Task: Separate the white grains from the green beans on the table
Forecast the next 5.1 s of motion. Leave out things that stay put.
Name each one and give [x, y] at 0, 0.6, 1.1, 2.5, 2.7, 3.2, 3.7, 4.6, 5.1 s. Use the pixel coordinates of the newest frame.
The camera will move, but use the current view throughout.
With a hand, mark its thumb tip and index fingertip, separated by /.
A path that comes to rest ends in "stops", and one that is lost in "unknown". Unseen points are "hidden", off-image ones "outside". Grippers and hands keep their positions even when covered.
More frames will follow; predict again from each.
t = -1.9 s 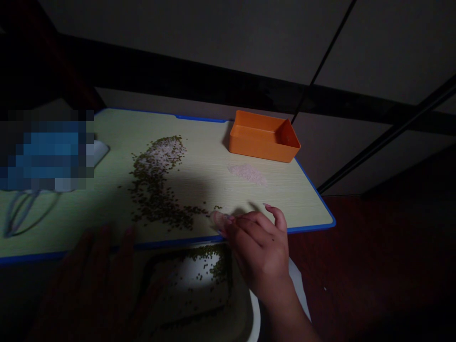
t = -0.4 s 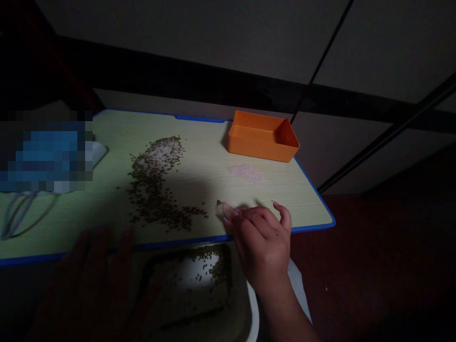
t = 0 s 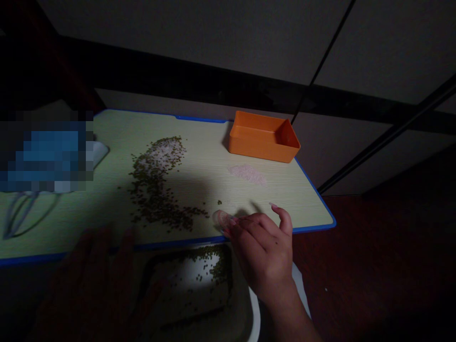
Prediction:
clear pink plastic protractor: [222, 220] [226, 198] [248, 189] [215, 179] [210, 183] [208, 192] [215, 192] [215, 195] [222, 197]
right hand: [231, 228]/[225, 229] [233, 202]/[231, 205] [245, 202]/[243, 208] [227, 173]/[216, 174] [221, 176]/[210, 179] [217, 181]/[203, 186] [223, 182]/[212, 186] [218, 185]/[210, 191] [230, 187]/[220, 192]

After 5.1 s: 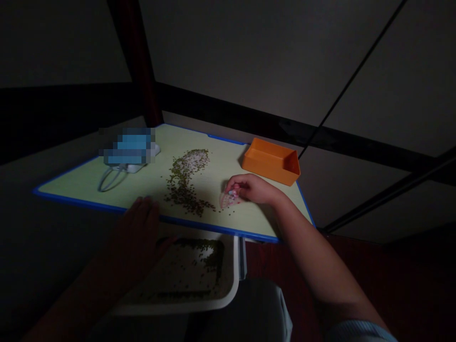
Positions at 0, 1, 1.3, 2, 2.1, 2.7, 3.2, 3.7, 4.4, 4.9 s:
clear pink plastic protractor: [228, 199] [236, 216] [237, 221] [235, 205] [233, 209] [234, 193] [229, 184] [229, 178] [233, 190] [242, 202]
right hand: [236, 193]/[227, 194] [233, 214]/[236, 210] [233, 217]/[236, 212] [230, 200]/[234, 198] [227, 204]/[232, 202] [233, 184]/[238, 187] [230, 178]/[232, 179] [232, 171]/[233, 174] [231, 183]/[233, 185] [240, 197]/[243, 196]

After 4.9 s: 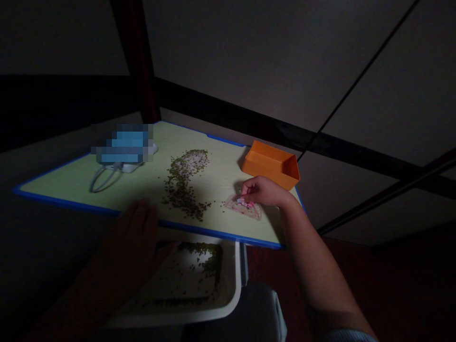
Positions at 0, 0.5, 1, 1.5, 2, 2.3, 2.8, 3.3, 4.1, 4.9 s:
clear pink plastic protractor: [242, 206] [242, 203] [239, 195] [243, 199] [235, 191] [235, 193] [233, 196] [231, 198] [236, 215] [232, 213]
right hand: [241, 201]/[244, 201] [241, 197]/[245, 198] [242, 188]/[242, 189] [245, 192]/[243, 194] [239, 186]/[237, 187] [241, 187]/[239, 189] [239, 190]/[236, 193] [238, 192]/[235, 194] [231, 209]/[233, 210] [229, 206]/[234, 206]

